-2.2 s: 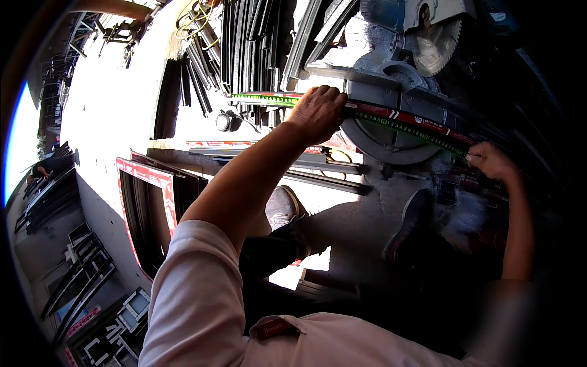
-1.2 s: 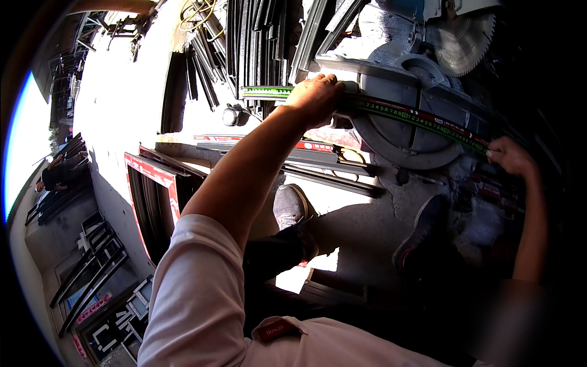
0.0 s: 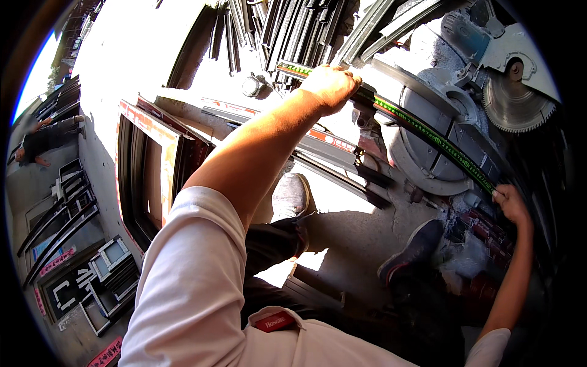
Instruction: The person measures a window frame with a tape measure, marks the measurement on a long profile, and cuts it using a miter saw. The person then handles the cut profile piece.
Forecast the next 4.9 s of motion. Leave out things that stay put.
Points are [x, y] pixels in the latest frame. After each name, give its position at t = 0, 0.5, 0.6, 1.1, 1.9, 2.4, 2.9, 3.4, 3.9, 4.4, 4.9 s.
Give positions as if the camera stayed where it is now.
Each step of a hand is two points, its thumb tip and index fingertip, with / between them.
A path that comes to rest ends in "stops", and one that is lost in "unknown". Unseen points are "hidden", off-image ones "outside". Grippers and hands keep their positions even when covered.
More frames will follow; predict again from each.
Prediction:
green and black tape measure: [399, 112] [414, 123] [414, 124] [416, 125] [417, 126] [426, 130] [417, 126] [416, 125] [418, 127] stops
long black profile with red film: [413, 129] [432, 145] [433, 144] [448, 144] [451, 145] [460, 152] stops
left hand: [343, 88]/[349, 82] [338, 91]/[346, 79] [336, 91]/[345, 77] [334, 90]/[348, 74] [336, 91]/[348, 71] [402, 146]/[425, 120] [434, 182]/[455, 148] [433, 179]/[452, 147] stops
right hand: [495, 193]/[498, 202] [490, 190]/[494, 199] [489, 190]/[493, 199] [488, 191]/[490, 194] [487, 188]/[491, 195] [487, 187]/[492, 196] [488, 188]/[492, 196] [487, 187]/[491, 194] [485, 189]/[492, 182] [437, 213]/[440, 208] [420, 201]/[421, 195]

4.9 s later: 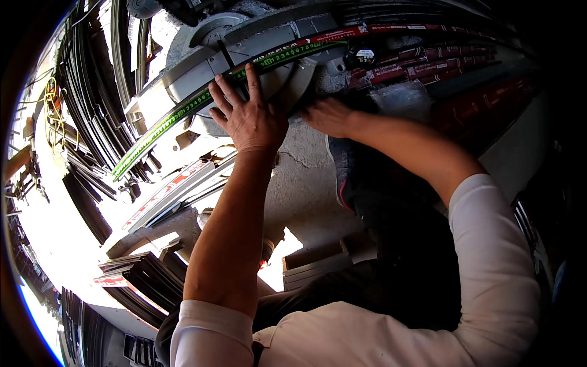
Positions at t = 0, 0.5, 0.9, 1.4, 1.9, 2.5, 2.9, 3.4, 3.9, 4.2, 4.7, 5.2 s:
white marker with blue end: [316, 116] [320, 119] [303, 108] [300, 98] [295, 84] [278, 24] [263, 33] [261, 37] stops
small translucent marker cap: hidden [312, 116] [288, 103] [280, 106] [277, 104] [280, 103] [281, 104] hidden hidden hidden [282, 104] hidden
left hand: [270, 103]/[247, 64] [270, 103]/[248, 64] [271, 102]/[249, 64] [270, 105]/[247, 65] [281, 102]/[248, 64] [273, 103]/[248, 65] [277, 102]/[249, 65] unknown
right hand: [306, 119]/[304, 112] [325, 121]/[323, 113] [316, 117]/[313, 109] [301, 101]/[297, 95] [281, 99]/[278, 98] [257, 44]/[259, 43] [247, 51]/[248, 49] [247, 55]/[248, 51] stops

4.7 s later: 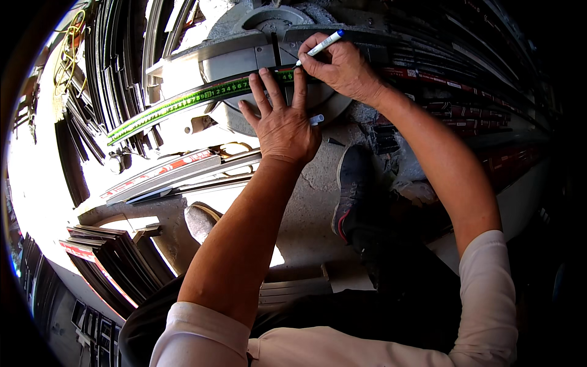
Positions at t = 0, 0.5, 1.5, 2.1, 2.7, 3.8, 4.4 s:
white marker with blue end: [319, 47] [320, 47] [320, 47] [350, 55] [350, 101] [362, 133] [322, 139]
small translucent marker cap: [316, 119] hidden hidden [315, 119] [312, 119] [339, 141] hidden
right hand: [300, 60]/[301, 56] [300, 60]/[301, 57] [300, 59]/[301, 56] [324, 65]/[323, 63] [329, 114]/[331, 109] [343, 132]/[342, 143] [376, 85]/[389, 66]

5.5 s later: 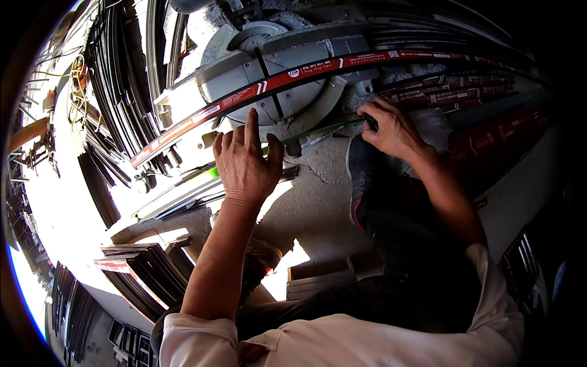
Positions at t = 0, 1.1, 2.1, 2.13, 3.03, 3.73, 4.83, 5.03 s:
green and black tape measure: [321, 129] [276, 181] [286, 171] [287, 172] [315, 163] [328, 159] [338, 149] [338, 149]
left hand: [270, 138]/[251, 107] [180, 142]/[167, 122] [224, 211]/[218, 208] [224, 212]/[219, 211] [283, 187]/[281, 185] [300, 182]/[297, 173] [181, 139]/[175, 128] [190, 133]/[177, 132]
right hand: [369, 124]/[365, 113] [343, 151]/[340, 137] [344, 146]/[340, 132] [344, 146]/[341, 132] [330, 158]/[323, 142] [327, 163]/[323, 148] [339, 120]/[340, 110] [384, 74]/[388, 63]

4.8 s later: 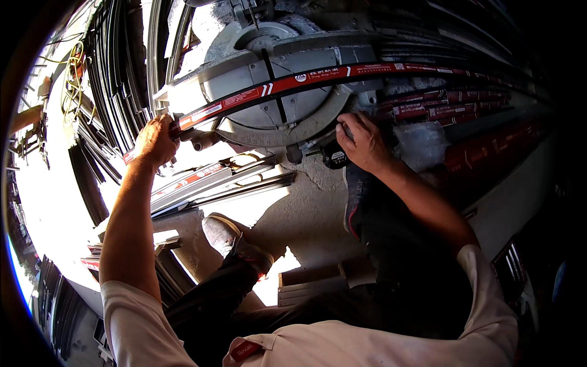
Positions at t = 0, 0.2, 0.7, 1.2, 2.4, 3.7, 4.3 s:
long black profile with red film: [300, 79] [303, 79] [305, 80] [294, 68] [289, 66] stops
left hand: [176, 139]/[171, 127] [186, 132]/[172, 131] [175, 132]/[168, 126] [170, 123]/[162, 114] [171, 118]/[165, 115] stops
right hand: [340, 129]/[341, 118] [387, 85]/[392, 75] [405, 76]/[400, 57] [398, 67]/[393, 48] [395, 60]/[387, 41] [372, 61]/[373, 29] [366, 59]/[373, 31]

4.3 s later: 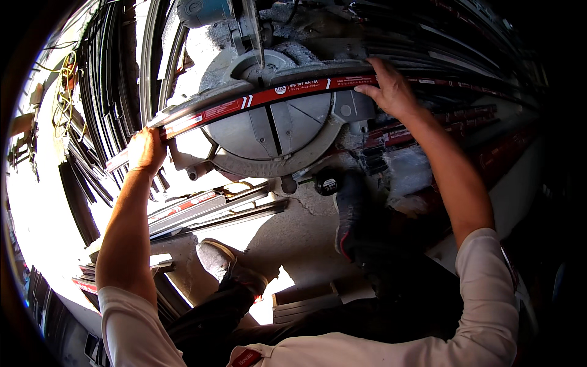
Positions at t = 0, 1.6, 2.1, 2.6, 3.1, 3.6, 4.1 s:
long black profile with red film: [281, 91] [291, 87] [288, 88] [291, 87] [268, 94] stops
miter saw head with teal handle: [251, 20] [251, 20] [267, 36] [284, 54] [301, 75] [297, 94] [298, 95]

